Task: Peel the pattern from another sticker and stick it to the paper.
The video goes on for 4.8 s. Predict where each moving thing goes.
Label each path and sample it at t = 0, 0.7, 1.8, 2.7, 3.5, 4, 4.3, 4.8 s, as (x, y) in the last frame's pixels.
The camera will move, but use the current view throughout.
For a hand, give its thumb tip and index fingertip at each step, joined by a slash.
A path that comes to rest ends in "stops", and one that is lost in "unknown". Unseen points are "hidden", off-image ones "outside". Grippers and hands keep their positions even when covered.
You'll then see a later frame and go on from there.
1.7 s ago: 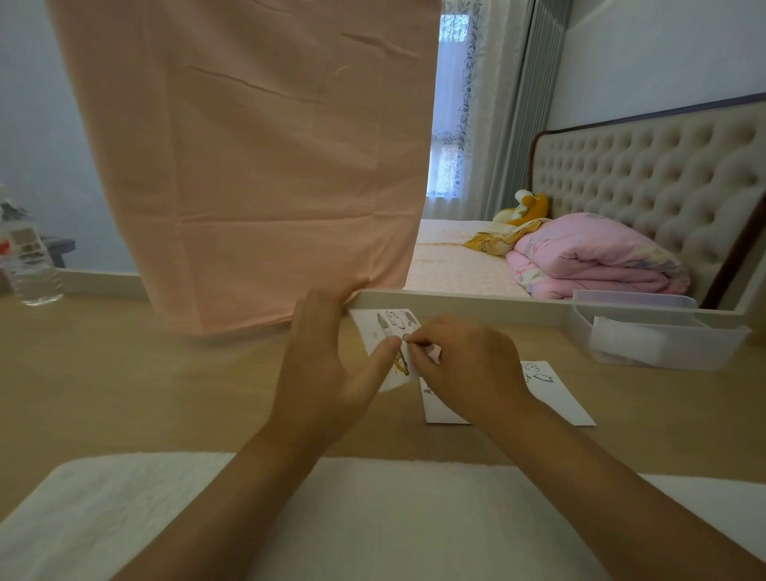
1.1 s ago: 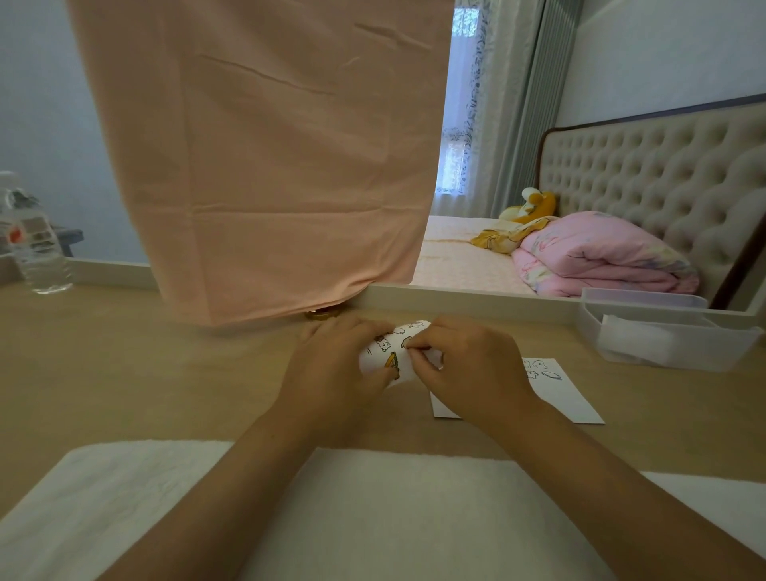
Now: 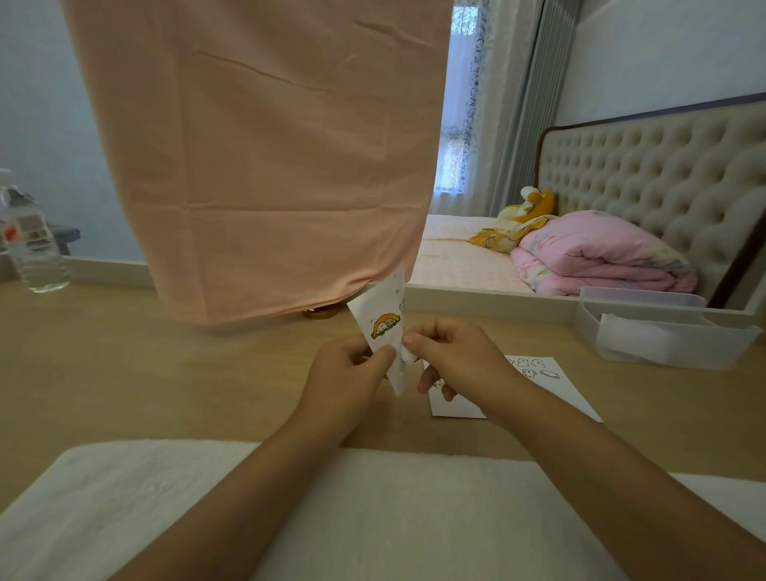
white cartoon sticker sheet: (385, 326) (380, 332) (392, 357) (388, 361) (391, 354) (396, 345) (394, 336) (417, 348)
small cartoon cat sticker: hidden hidden hidden hidden hidden hidden (401, 335) (416, 353)
left hand: (388, 346)/(400, 332) (373, 323)/(390, 335) (394, 347)/(400, 334) (390, 344)/(400, 336) (393, 342)/(402, 334) (401, 350)/(405, 327) (388, 349)/(389, 319) (377, 324)/(404, 333)
right hand: (407, 334)/(400, 341) (400, 345)/(390, 326) (404, 337)/(399, 336) (401, 340)/(395, 342) (404, 334)/(399, 337) (410, 324)/(403, 333) (416, 311)/(409, 319) (441, 312)/(427, 293)

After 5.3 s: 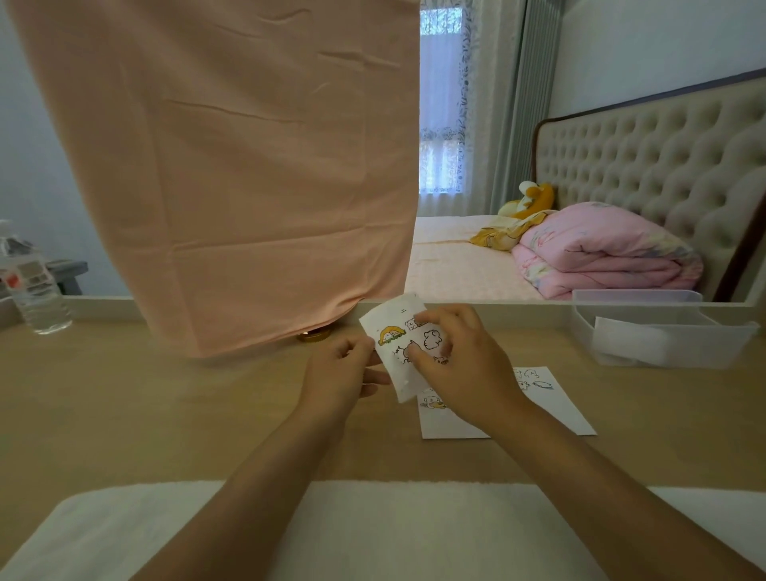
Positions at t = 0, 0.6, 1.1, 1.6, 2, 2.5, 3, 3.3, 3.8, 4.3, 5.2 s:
white cartoon sticker sheet: (402, 345) (405, 357) (408, 365) (404, 364) (395, 363) (397, 372) (399, 370) (393, 361) (398, 364) (401, 366) (412, 353)
small cartoon cat sticker: (405, 355) (416, 361) (408, 380) (404, 370) (396, 367) (397, 368) (403, 367) (399, 362) (400, 362) (403, 363) (399, 348)
left hand: (370, 339)/(386, 345) (376, 357)/(392, 361) (378, 345)/(381, 307) (390, 355)/(402, 362) (384, 353)/(400, 358) (400, 377)/(404, 356) (394, 374)/(407, 362) (403, 374)/(399, 350) (401, 371)/(397, 351) (401, 372)/(400, 353) (358, 350)/(351, 356)
right hand: (409, 346)/(415, 311) (413, 383)/(411, 320) (424, 376)/(414, 336) (414, 355)/(415, 323) (393, 377)/(395, 358) (405, 369)/(396, 376) (415, 373)/(405, 377) (402, 363)/(402, 364) (405, 365)/(399, 361) (411, 363)/(404, 366) (427, 345)/(444, 332)

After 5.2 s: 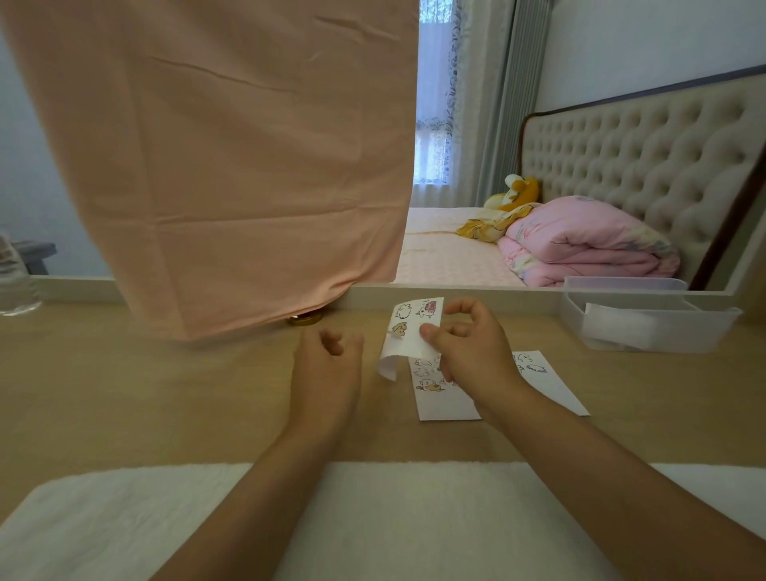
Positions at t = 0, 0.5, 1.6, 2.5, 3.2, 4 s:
white cartoon sticker sheet: (410, 334) (386, 326) (398, 365) (390, 360) (397, 356) (398, 362)
small cartoon cat sticker: (397, 329) (380, 324) hidden hidden hidden hidden
left hand: (355, 331)/(347, 338) (375, 343)/(386, 342) (400, 349)/(408, 345) (391, 341)/(399, 331) (398, 344)/(403, 335) (397, 346)/(410, 344)
right hand: (426, 325)/(443, 313) (407, 337)/(416, 336) (406, 338)/(396, 338) (406, 333)/(398, 333) (408, 330)/(403, 334) (404, 336)/(400, 339)

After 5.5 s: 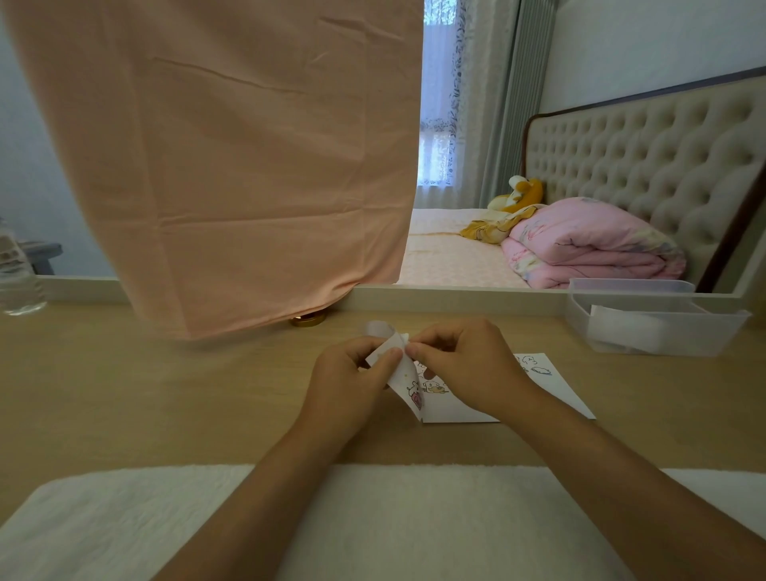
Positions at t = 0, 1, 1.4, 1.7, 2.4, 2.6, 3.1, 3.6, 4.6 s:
white cartoon sticker sheet: (397, 368) (402, 353) (400, 342) (399, 333) (403, 337) (400, 332) (405, 332) (404, 329) (408, 322)
left hand: (397, 348)/(409, 348) (388, 353)/(401, 344) (386, 360)/(397, 349) (392, 352)/(394, 341) (391, 349)/(391, 339) (397, 348)/(395, 341) (400, 350)/(400, 342) (380, 339)/(390, 324) (428, 344)/(374, 286)
right hand: (408, 345)/(402, 347) (413, 336)/(410, 343) (422, 346)/(418, 358) (402, 345)/(408, 342) (420, 342)/(421, 352) (414, 342)/(413, 348) (424, 338)/(422, 348) (419, 341)/(420, 350) (415, 340)/(413, 352)

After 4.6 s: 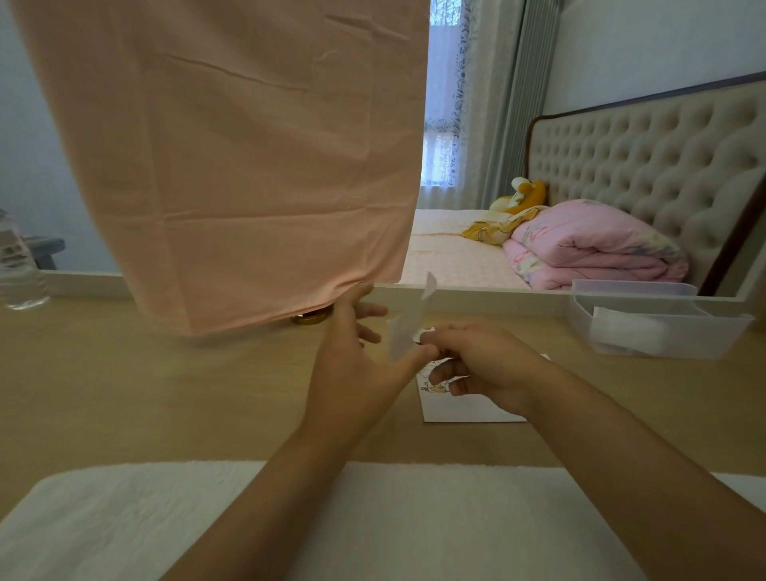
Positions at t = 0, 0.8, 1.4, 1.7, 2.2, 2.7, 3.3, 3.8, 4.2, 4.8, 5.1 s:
white cartoon sticker sheet: (410, 321) (403, 343) (391, 341) (392, 347) (402, 345) (408, 337) (397, 343) (397, 343) (399, 358) (403, 359) (399, 345)
small cartoon cat sticker: (424, 334) (417, 350) (413, 345) (410, 343) (421, 340) (433, 322) (412, 325) (415, 319) (406, 331) (409, 326) (411, 324)
left hand: (430, 342)/(378, 284) (403, 346)/(405, 321) (401, 345)/(402, 316) (398, 350)/(404, 331) (414, 357)/(415, 346) (431, 350)/(425, 334) (405, 350)/(407, 336) (410, 349)/(410, 329) (406, 354)/(410, 336) (408, 338)/(413, 326) (395, 337)/(400, 323)
right hand: (417, 338)/(415, 351) (419, 350)/(415, 357) (408, 332)/(401, 338) (410, 349)/(402, 325) (415, 339)/(408, 336) (424, 324)/(417, 323) (414, 332)/(411, 320) (408, 333)/(406, 326) (411, 334)/(404, 335) (410, 332)/(406, 334) (413, 324)/(410, 331)

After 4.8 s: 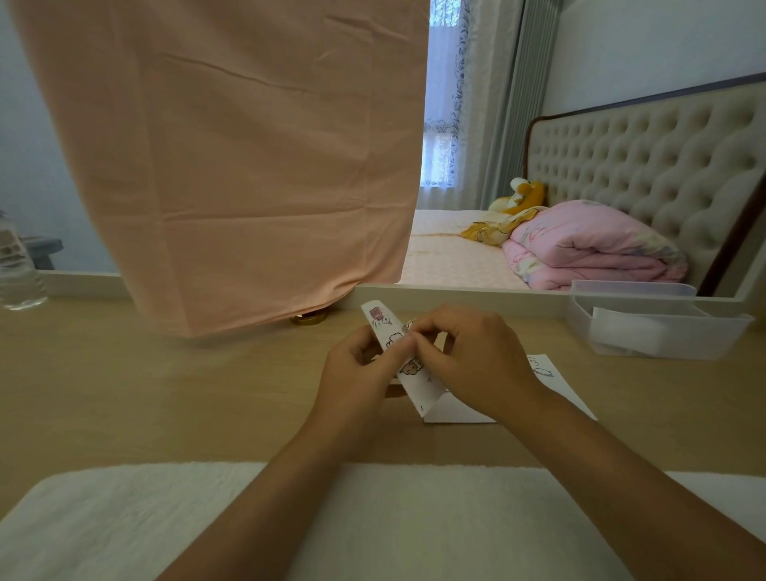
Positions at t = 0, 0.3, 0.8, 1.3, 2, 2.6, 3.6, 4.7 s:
white cartoon sticker sheet: (403, 359) (399, 346) (400, 349) (394, 345) (388, 340) (383, 332) (400, 348) (375, 335)
small cartoon cat sticker: (409, 327) (411, 325) (411, 332) (411, 345) (403, 350) (402, 316) (409, 333) (426, 330)
left hand: (409, 339)/(413, 327) (395, 338)/(400, 324) (391, 341)/(400, 323) (388, 343)/(402, 321) (397, 342)/(394, 341) (372, 334)/(374, 318) (382, 358)/(388, 343) (362, 332)/(366, 331)
right hand: (411, 333)/(406, 334) (413, 324)/(410, 332) (415, 328)/(414, 342) (414, 334)/(416, 348) (414, 339)/(414, 345) (412, 314)/(420, 349) (409, 336)/(415, 351) (426, 333)/(422, 349)

